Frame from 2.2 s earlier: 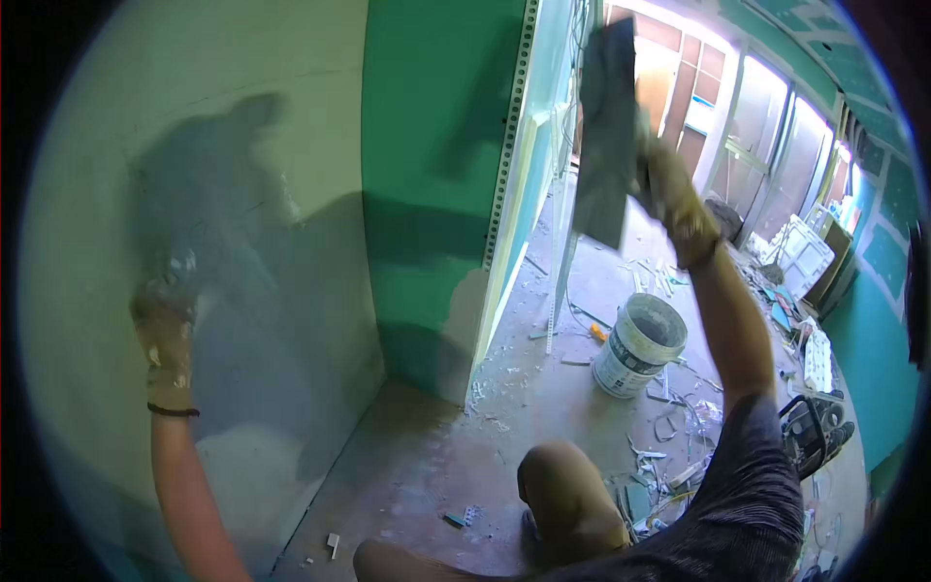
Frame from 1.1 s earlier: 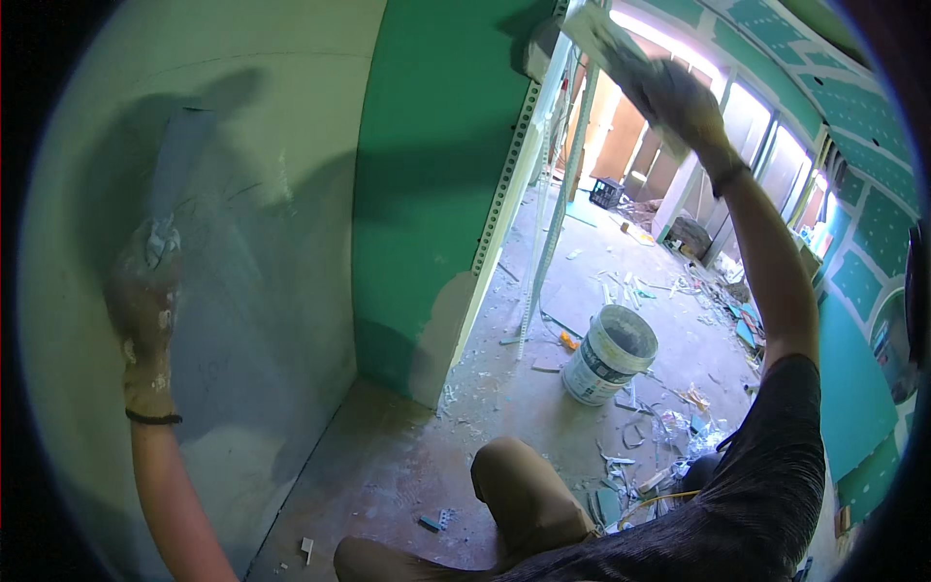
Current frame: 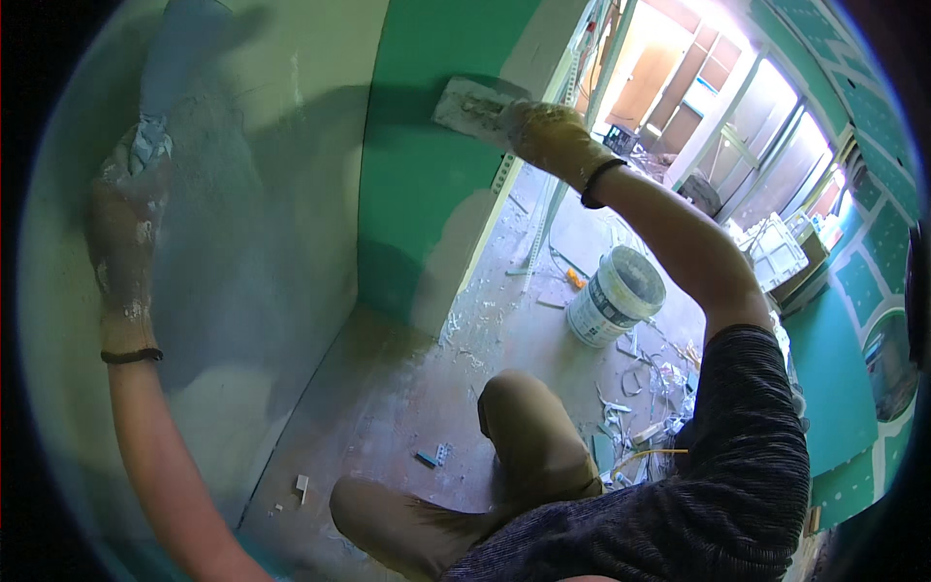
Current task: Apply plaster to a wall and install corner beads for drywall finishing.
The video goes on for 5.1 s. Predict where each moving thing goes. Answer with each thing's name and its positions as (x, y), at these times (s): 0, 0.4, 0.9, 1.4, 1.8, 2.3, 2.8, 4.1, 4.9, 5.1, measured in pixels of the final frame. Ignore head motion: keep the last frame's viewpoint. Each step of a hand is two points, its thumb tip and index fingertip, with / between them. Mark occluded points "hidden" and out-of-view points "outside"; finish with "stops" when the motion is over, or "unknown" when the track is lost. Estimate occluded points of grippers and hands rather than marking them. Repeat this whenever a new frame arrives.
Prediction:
rectangular plastering trowel: (492, 116) (465, 187) (435, 302) (634, 161) (696, 220) (735, 369) (654, 307) (642, 287) (783, 154) (816, 135)
wide putty knife: (172, 80) (166, 80) (146, 111) (526, 214) (721, 107) (739, 5) (675, 205) (653, 226) (759, 177) (798, 140)
left hand: (141, 170)/(141, 149) (141, 168)/(137, 147) (144, 179)/(135, 154) (559, 260)/(564, 297) (796, 111)/(778, 214) (846, 65)/(832, 165) (722, 203)/(708, 230) (699, 234)/(691, 251) (777, 189)/(777, 207) (836, 168)/(829, 177)
right hand: (514, 138)/(518, 125) (498, 209)/(488, 191) (458, 301)/(450, 293) (649, 176)/(622, 153) (701, 214)/(690, 214) (728, 344)/(725, 359) (661, 301)/(663, 311) (628, 272)/(625, 274) (812, 167)/(787, 162) (825, 151)/(806, 114)

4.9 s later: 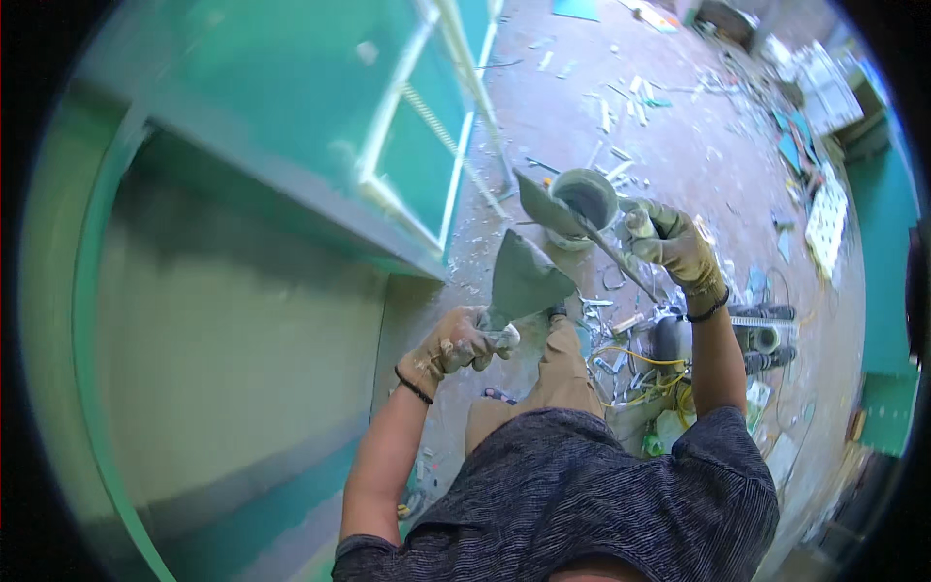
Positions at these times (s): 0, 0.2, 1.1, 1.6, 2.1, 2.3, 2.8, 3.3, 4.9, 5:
rectangular plastering trowel: (585, 230) (517, 324) (408, 327) (416, 388) (328, 245) (249, 167) (201, 117) (183, 147) (360, 284) (357, 291)
wide putty knife: (521, 285) (468, 347) (281, 363) (311, 408) (372, 435) (402, 431) (405, 438) (405, 430) (393, 430) (397, 414)
left hand: (501, 331)/(508, 337) (463, 401)/(471, 394) (332, 397)/(328, 396) (305, 444)/(268, 430) (408, 447)/(411, 437) (439, 446)/(440, 437) (439, 451)/(441, 439) (440, 446)/(439, 435) (431, 452)/(435, 444) (423, 445)/(426, 437)
right hand: (638, 245)/(621, 209) (574, 305)/(555, 251) (422, 314)/(403, 347) (386, 376)/(371, 394) (351, 236)/(327, 236) (225, 152)/(216, 134) (184, 105)/(162, 109) (176, 149)/(154, 151) (368, 276)/(361, 265) (359, 289)/(350, 282)

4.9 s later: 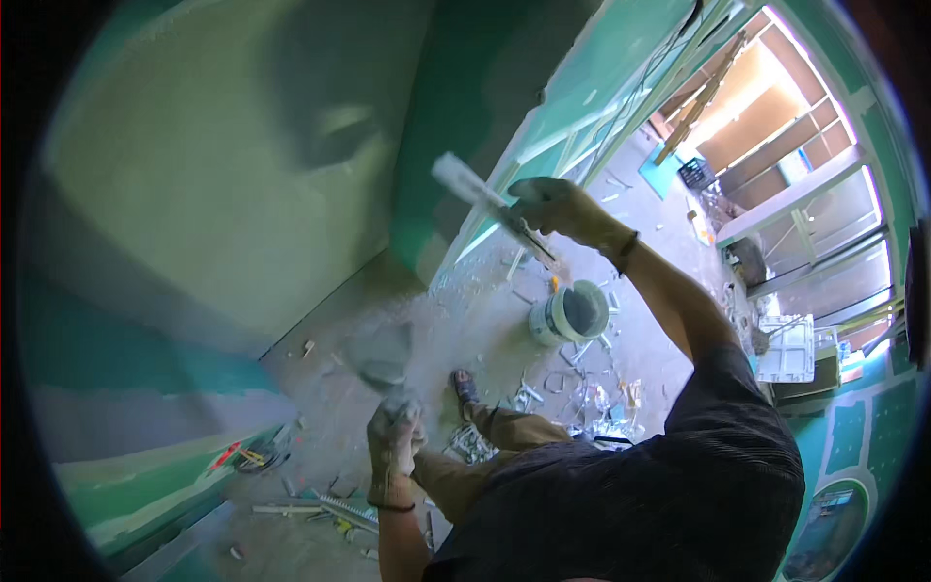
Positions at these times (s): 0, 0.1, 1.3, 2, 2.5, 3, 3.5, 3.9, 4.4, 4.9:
rectangular plastering trowel: (498, 215) (531, 214) (600, 46) (502, 161) (537, 233) (546, 181) (565, 91) (510, 160) (496, 258) (526, 330)
wide putty knife: (380, 361) (417, 345) (407, 377) (395, 394) (466, 330) (421, 319) (399, 356) (401, 347) (430, 323) (495, 363)
left hand: (412, 407)/(410, 404) (425, 391)/(423, 388) (423, 425)/(430, 416) (420, 437)/(424, 431) (469, 397)/(468, 389) (452, 395)/(444, 388) (444, 422)/(435, 409) (441, 412)/(436, 405) (468, 388)/(456, 388) (497, 416)/(487, 421)
right hand: (520, 215)/(509, 205) (545, 213)/(525, 204) (611, 45)/(607, 27) (477, 179)/(473, 163) (558, 257)/(535, 244) (570, 187)/(567, 192) (583, 92)/(583, 83) (524, 173)/(526, 161) (510, 255)/(508, 251) (565, 341)/(545, 319)

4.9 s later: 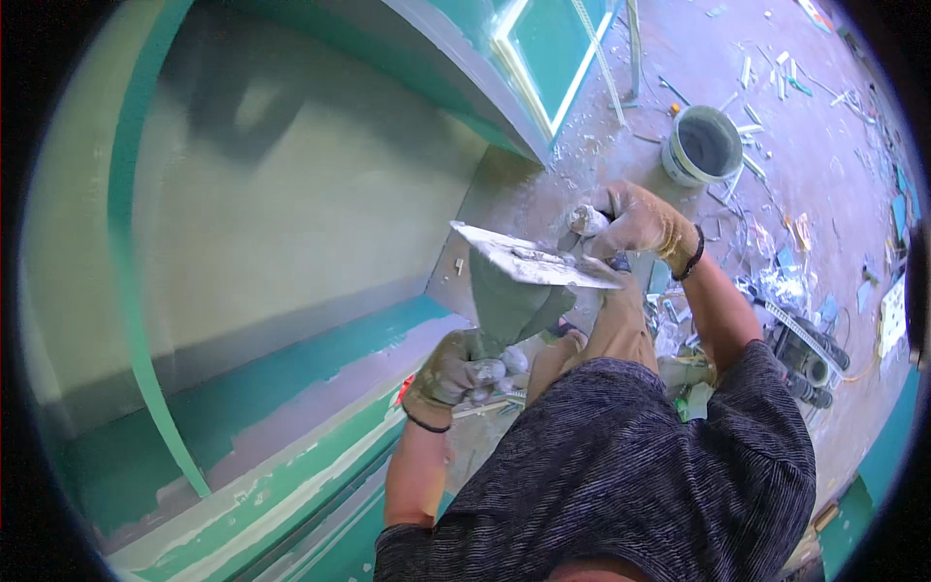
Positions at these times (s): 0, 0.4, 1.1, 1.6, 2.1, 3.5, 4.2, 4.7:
rectangular plastering trowel: (535, 259) (609, 243) (467, 69) (514, 125) (540, 159) (566, 203) (535, 196) (518, 182)
wide putty knife: (509, 306) (455, 289) (478, 269) (491, 258) (508, 246) (523, 199) (486, 191) (470, 206)
left hand: (502, 369)/(513, 364) (474, 352)/(480, 342) (499, 315)/(506, 314) (504, 278)/(507, 279) (521, 257)/(522, 259) (539, 226)/(540, 228) (502, 219)/(502, 221) (483, 232)/(485, 233)
right hand: (593, 257)/(563, 233) (622, 234)/(613, 234) (506, 95)/(508, 74) (537, 140)/(536, 126) (555, 170)/(556, 161) (590, 217)/(589, 202) (543, 194)/(542, 196) (529, 179)/(526, 179)

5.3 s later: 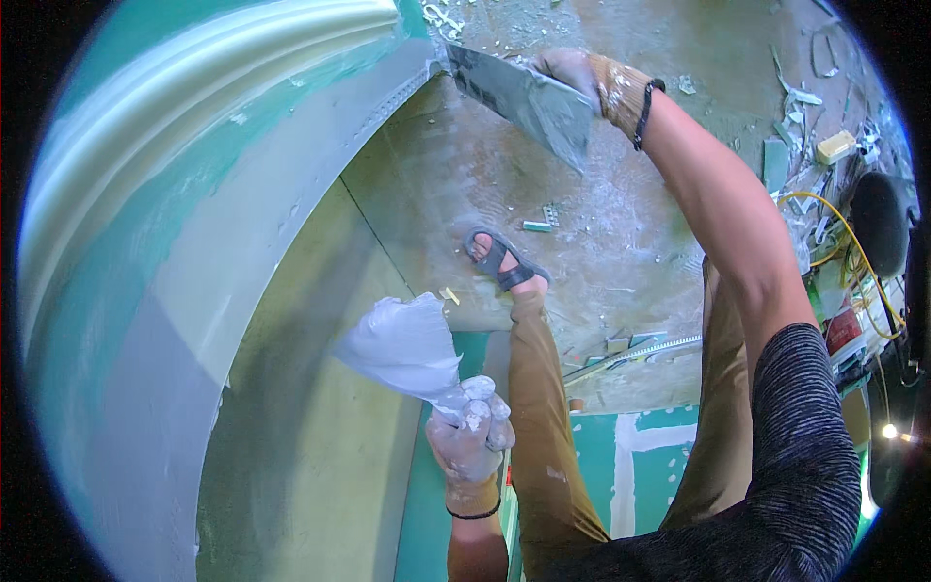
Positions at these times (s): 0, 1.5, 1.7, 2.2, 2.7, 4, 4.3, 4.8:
rectangular plastering trowel: (521, 105) (440, 128) (391, 171) hidden hidden hidden hidden hidden
wide putty knife: (407, 354) (398, 406) (381, 430) (383, 569) hidden hidden outside outside
left hand: (479, 402)/(483, 382) (477, 456)/(489, 430) (461, 472)/(474, 449) (468, 579)/(476, 554) unknown
right hand: (522, 83)/(512, 96) (465, 112)/(442, 111) (405, 107)/(410, 124) unknown

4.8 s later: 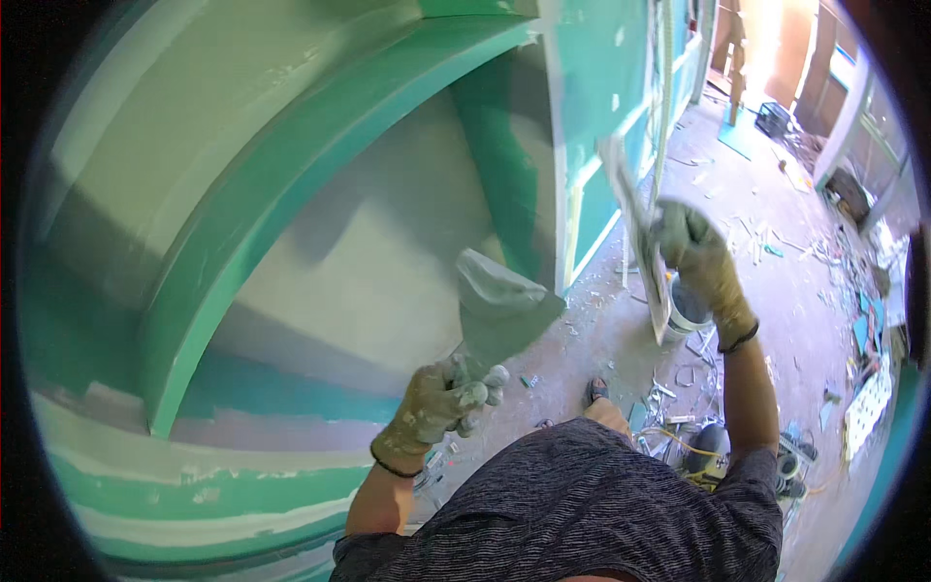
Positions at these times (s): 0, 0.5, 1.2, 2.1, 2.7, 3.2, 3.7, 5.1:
rectangular plastering trowel: (637, 240) (330, 34) (282, 94) (290, 92) stops
wide putty knife: (499, 313) (168, 194) (221, 118) (216, 158) stops
perforated corner bead strip: (626, 240) (626, 240) (626, 240) (626, 240) (626, 240) (673, 157) (577, 263) (515, 404)
left hand: (488, 381)/(496, 386) (205, 307)/(220, 322) (227, 161)/(219, 194) (155, 202)/(130, 227) (544, 469)/(540, 480) (536, 451)/(529, 443) (555, 347)/(508, 311) (568, 229)/(551, 244)
right hand: (665, 234)/(659, 209) (365, 65)/(335, 51) (287, 151)/(268, 128) (645, 241)/(640, 245) (608, 170)/(610, 159) (652, 189)/(649, 184) (581, 256)/(562, 236) (546, 336)/(514, 286)

